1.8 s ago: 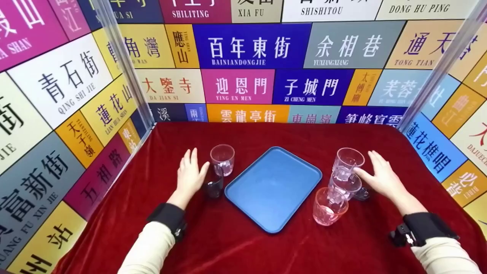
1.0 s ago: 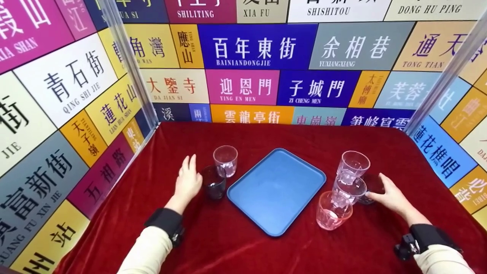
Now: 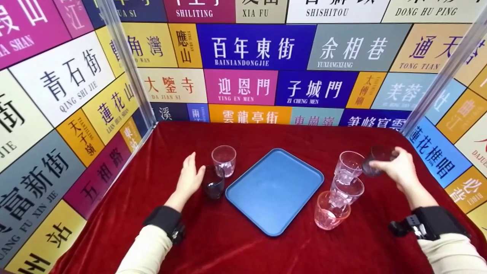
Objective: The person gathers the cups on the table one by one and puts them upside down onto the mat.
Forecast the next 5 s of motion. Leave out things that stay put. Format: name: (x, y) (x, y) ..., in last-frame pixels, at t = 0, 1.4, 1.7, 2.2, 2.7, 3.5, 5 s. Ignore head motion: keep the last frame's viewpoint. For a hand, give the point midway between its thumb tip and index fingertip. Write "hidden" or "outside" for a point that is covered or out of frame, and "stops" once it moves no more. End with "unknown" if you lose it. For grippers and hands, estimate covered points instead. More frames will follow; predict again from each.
dark smoky cup: (377, 161) (271, 156) (261, 164) (246, 188) (244, 190) stops
left hand: (204, 156) (267, 148) (265, 154) (257, 178) (255, 181) (254, 180) (214, 159)
right hand: (385, 152) (297, 147) (327, 142) (377, 157) (394, 168) (390, 176) (354, 181)

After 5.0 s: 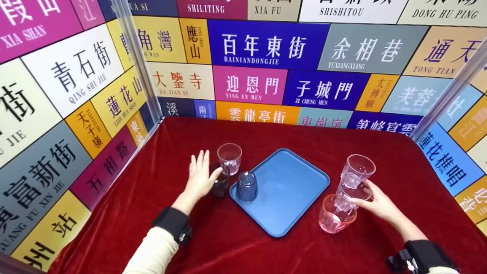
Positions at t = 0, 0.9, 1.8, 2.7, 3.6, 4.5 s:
clear cup: (352, 196) (352, 195) (351, 194) (356, 182) (316, 155) (288, 153)
right hand: (362, 185) (361, 185) (363, 187) (367, 175) (333, 149) (303, 153)

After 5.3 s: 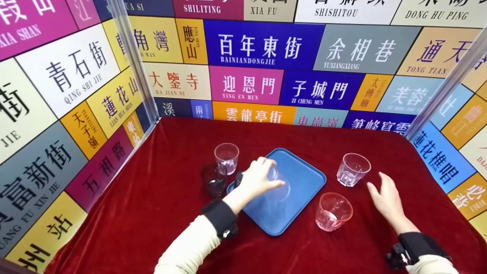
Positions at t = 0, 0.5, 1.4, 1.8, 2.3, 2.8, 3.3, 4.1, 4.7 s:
clear cup: (274, 183) (271, 203) stops
pale purple clear cup: (353, 170) (353, 170) (353, 170) (353, 170) (353, 170) (353, 170) (354, 169) (354, 168) (350, 159)
left hand: (285, 171) (289, 193) (288, 199) (288, 199) (288, 186) (266, 168) (259, 166) stops
right hand: (379, 173) (381, 181) (377, 183) (375, 180) (374, 168) (365, 163) (364, 160) (363, 163) (364, 154)

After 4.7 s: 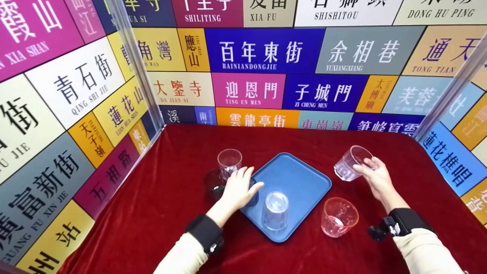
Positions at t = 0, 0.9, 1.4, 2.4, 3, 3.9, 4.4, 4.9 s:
pale purple clear cup: (353, 164) (319, 153) (299, 158) (276, 164) (267, 175) stops
left hand: (263, 172) (276, 151) (291, 149) (281, 154) (279, 164) (280, 168) (279, 156) (246, 143)
right hand: (370, 158) (334, 151) (316, 157) (358, 162) (369, 190) (357, 212) (352, 211) (350, 211)

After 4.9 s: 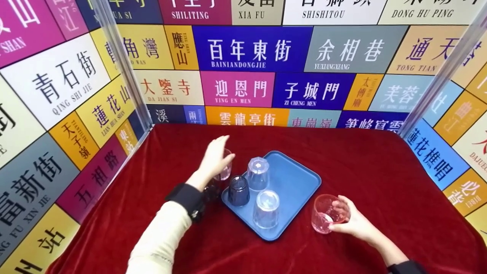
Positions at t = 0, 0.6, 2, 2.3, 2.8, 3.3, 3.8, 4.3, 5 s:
pink clear cup: (330, 214) (330, 213) (312, 164) (304, 161) (297, 162) (296, 162) (294, 177) (290, 192) (290, 192)
left hand: (236, 142) (218, 147) (269, 150) (285, 151) (294, 155) (293, 156) (302, 169) (303, 185) (303, 189)
right hand: (339, 207) (337, 208) (327, 166) (317, 161) (309, 164) (309, 167) (352, 181) (361, 192) (366, 202)

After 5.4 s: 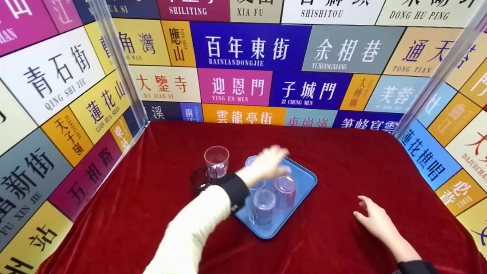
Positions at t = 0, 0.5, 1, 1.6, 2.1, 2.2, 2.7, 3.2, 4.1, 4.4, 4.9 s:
dark smoky cup: (202, 180) (202, 180) (202, 184) (202, 182) (209, 152) (214, 149) (239, 142) (269, 146) (283, 152) (283, 153) (299, 144)
left hand: (292, 158) (208, 141) (204, 174) (208, 172) (210, 144) (214, 140) (235, 132) (264, 135) (278, 141) (278, 144) (252, 145)
right hand: (362, 201) (360, 201) (364, 200) (367, 202) (363, 200) (362, 198) (353, 187) (318, 150) (290, 146) (289, 148) (308, 139)

